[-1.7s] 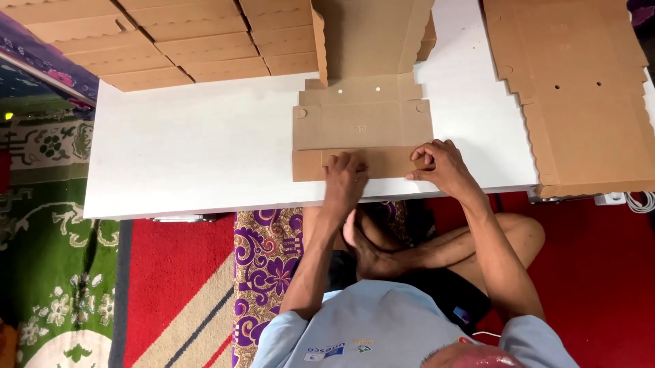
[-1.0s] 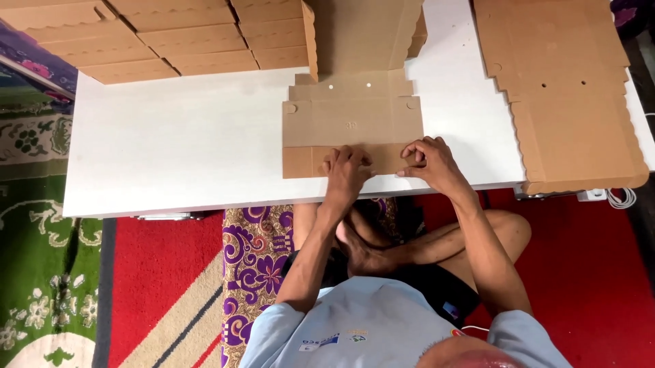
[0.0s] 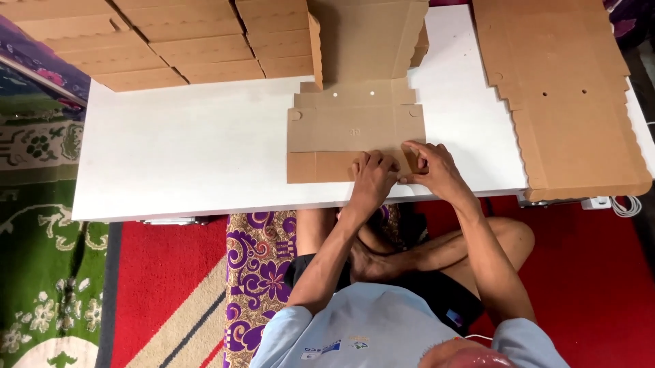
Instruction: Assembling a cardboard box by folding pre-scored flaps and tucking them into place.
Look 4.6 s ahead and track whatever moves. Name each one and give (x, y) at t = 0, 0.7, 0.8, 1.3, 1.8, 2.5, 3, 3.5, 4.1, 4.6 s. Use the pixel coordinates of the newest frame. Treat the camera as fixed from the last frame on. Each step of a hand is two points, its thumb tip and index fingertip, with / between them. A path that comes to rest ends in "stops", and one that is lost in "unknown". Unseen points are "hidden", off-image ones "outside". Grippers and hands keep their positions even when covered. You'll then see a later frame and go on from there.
left hand: (397, 179)/(394, 169) (348, 180)/(340, 171) (335, 180)/(325, 172) (375, 180)/(373, 172) (397, 178)/(394, 171) (334, 182)/(328, 172) (380, 174)/(379, 166) (393, 180)/(389, 170) (340, 173)/(334, 165) (401, 177)/(397, 169)

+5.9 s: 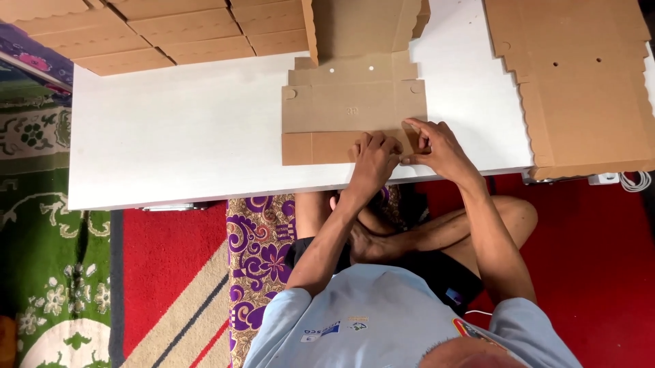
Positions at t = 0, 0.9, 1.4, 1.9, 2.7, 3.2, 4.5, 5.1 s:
left hand: (400, 158)/(396, 153) (318, 158)/(310, 155) (400, 160)/(398, 152) (356, 161)/(347, 153) (395, 161)/(393, 152) (382, 162)/(376, 153) (314, 163)/(316, 156) (390, 158)/(390, 148)
right hand: (403, 163)/(405, 122) (401, 163)/(404, 123) (401, 165)/(405, 123) (401, 165)/(405, 124) (400, 165)/(405, 124) (400, 166)/(404, 125) (356, 168)/(368, 152) (394, 162)/(411, 148)

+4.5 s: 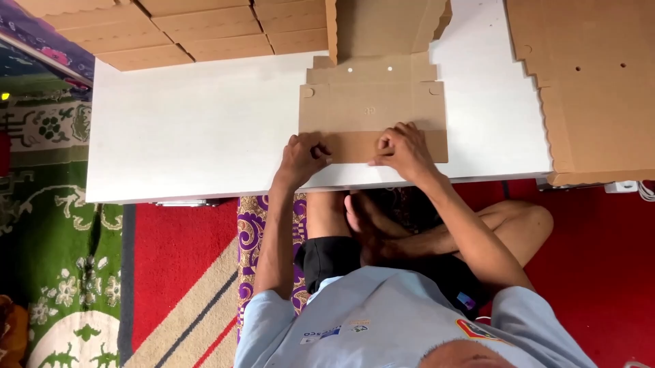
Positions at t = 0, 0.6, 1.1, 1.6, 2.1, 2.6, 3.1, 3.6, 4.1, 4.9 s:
left hand: (328, 160)/(330, 153) (405, 158)/(406, 147) (409, 162)/(407, 151) (351, 163)/(345, 150) (380, 159)/(383, 153) (410, 162)/(407, 153) (331, 163)/(322, 154) (408, 163)/(411, 155) (413, 162)/(411, 155) (339, 161)/(331, 156)
right hand: (370, 167)/(383, 151) (409, 162)/(427, 149) (412, 163)/(428, 149) (415, 166)/(427, 151) stops

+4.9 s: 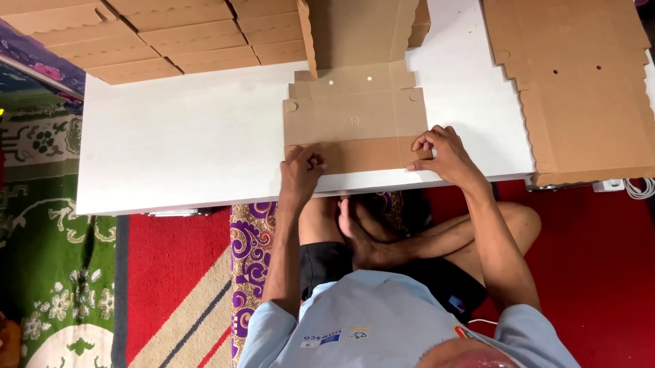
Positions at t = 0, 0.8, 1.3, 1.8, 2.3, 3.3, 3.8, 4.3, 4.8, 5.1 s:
left hand: (328, 168)/(320, 164) (388, 172)/(381, 162) (321, 174)/(315, 167) (403, 167)/(399, 159) (362, 172)/(353, 163) (404, 169)/(404, 162) (365, 172)/(358, 164) (327, 169)/(321, 163) (402, 169)/(398, 162) (381, 172)/(375, 162)

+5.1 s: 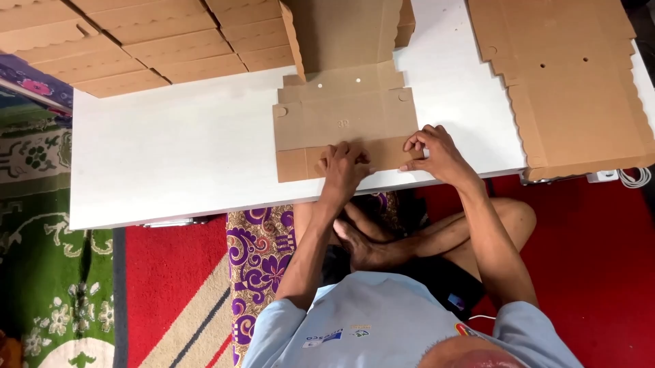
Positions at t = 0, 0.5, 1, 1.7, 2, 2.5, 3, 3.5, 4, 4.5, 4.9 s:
left hand: (373, 171)/(366, 161) (318, 174)/(308, 169) (396, 167)/(393, 161) (345, 176)/(336, 166) (321, 177)/(309, 170) (371, 168)/(367, 162) (392, 171)/(391, 165) (319, 179)/(308, 170) (379, 166)/(379, 161) (394, 169)/(391, 159) (355, 174)/(346, 162)

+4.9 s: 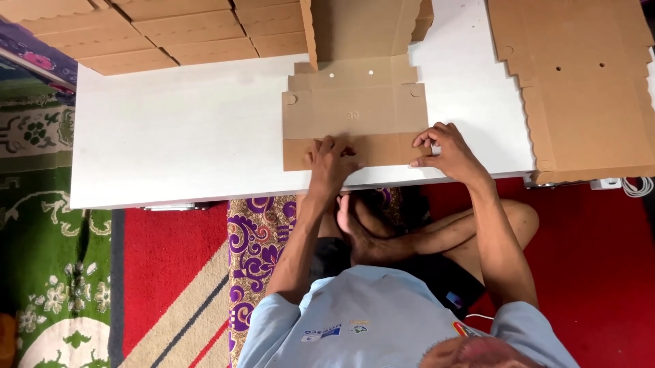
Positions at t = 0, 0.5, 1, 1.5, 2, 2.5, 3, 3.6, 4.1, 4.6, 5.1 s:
left hand: (363, 166)/(355, 154) (339, 161)/(331, 153) (402, 162)/(396, 154) (353, 165)/(344, 155) (330, 166)/(321, 160) (319, 167)/(320, 163) (319, 168)/(321, 160) (319, 168)/(325, 161) stops
right hand: (409, 167)/(416, 149) (411, 167)/(417, 149) (411, 166)/(417, 148) (413, 165)/(419, 150) (413, 163)/(421, 147) (328, 168)/(336, 155) (335, 169)/(346, 157) (407, 163)/(417, 153) (335, 163)/(339, 152) (365, 167)/(376, 155) (408, 161)/(415, 151)

